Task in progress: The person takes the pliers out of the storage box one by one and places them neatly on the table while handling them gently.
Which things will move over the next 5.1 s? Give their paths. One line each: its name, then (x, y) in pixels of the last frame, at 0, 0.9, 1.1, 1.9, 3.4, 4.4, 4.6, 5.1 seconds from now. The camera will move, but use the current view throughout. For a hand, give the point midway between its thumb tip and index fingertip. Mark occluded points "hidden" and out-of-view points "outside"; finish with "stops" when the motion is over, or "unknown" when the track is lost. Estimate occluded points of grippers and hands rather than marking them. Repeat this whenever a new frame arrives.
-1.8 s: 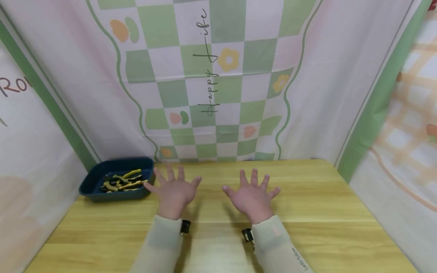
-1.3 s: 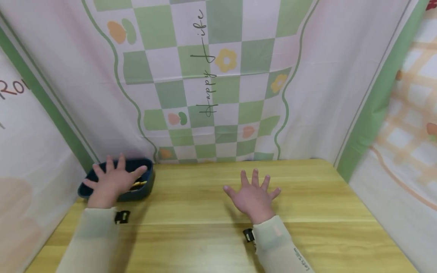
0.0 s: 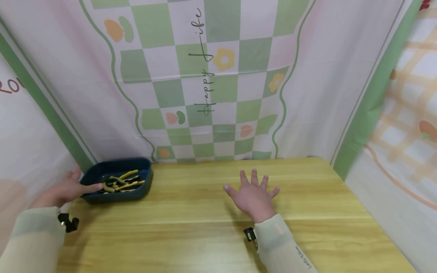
dark blue storage box: (117, 180) (118, 181) (118, 180) (126, 183) (137, 188) (148, 191) (150, 192) (160, 192)
green and yellow pliers: (111, 183) (111, 183) (111, 183) (120, 186) (131, 192) (142, 194) (144, 195) (153, 195)
yellow and black pliers: (125, 186) (126, 187) (125, 186) (134, 189) (146, 195) (157, 198) (159, 199) (169, 198)
left hand: (98, 176) (102, 184) (103, 185) (111, 188) (117, 191) (128, 193) (130, 193) (139, 195)
right hand: (243, 177) (242, 179) (242, 180) (243, 182) (255, 177) (262, 178) (264, 178) (275, 180)

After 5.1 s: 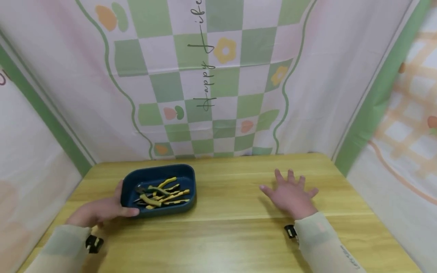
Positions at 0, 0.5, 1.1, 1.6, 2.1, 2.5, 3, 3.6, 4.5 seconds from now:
dark blue storage box: (158, 190) (173, 191) (191, 193) (198, 194) stops
green and yellow pliers: (152, 194) (165, 195) (183, 197) (189, 198) stops
yellow and black pliers: (168, 197) (182, 198) (199, 200) (205, 202) stops
left hand: (137, 193) (152, 195) (170, 196) (176, 198) stops
right hand: (278, 177) (287, 177) (293, 174) (291, 169) (283, 165) (282, 159) (280, 154) (270, 148) (223, 171)

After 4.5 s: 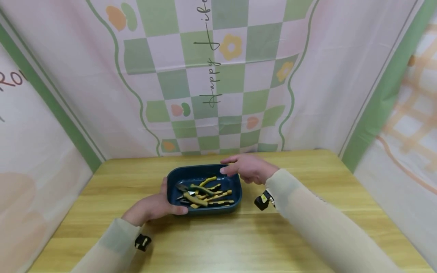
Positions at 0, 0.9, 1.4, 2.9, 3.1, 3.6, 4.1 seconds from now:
right hand: (229, 167) (228, 195) (233, 192) (223, 187) (221, 188) (222, 191) (225, 187)

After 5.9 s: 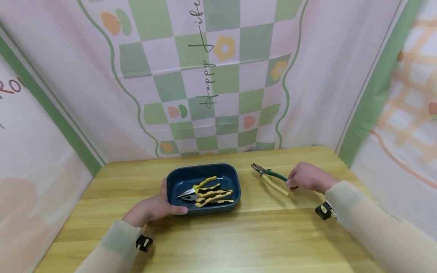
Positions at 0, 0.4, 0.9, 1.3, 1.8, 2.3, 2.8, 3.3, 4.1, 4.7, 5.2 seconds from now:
green and yellow pliers: (270, 177) (276, 185) (278, 194) (276, 192) (275, 192) (281, 192) (305, 189) (331, 187) (349, 190) (354, 190) (356, 191)
right hand: (297, 186) (303, 194) (303, 203) (282, 193) (280, 199) (287, 199) (309, 195) (334, 192) (356, 190) (361, 187) (357, 189)

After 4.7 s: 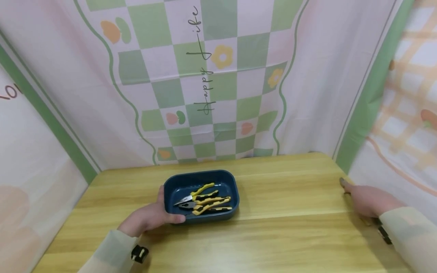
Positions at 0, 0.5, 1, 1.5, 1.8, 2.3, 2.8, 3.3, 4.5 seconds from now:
right hand: (360, 193) (355, 195) (339, 185) (303, 166) (279, 165) (246, 161) (227, 176) (223, 189) (229, 208)

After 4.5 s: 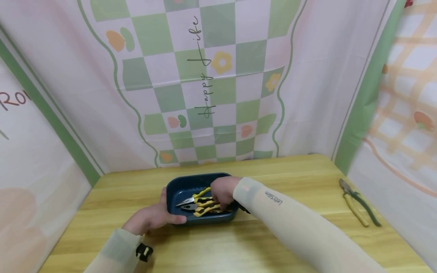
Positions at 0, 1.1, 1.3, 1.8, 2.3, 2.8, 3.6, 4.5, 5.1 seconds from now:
yellow and black pliers: (207, 206) (210, 189) (217, 182) (243, 177) (261, 184) (262, 192) (261, 195) (267, 202) (293, 201)
right hand: (230, 209) (241, 191) (245, 190) (265, 190) (282, 195) (284, 203) (277, 200) (272, 205) (298, 204)

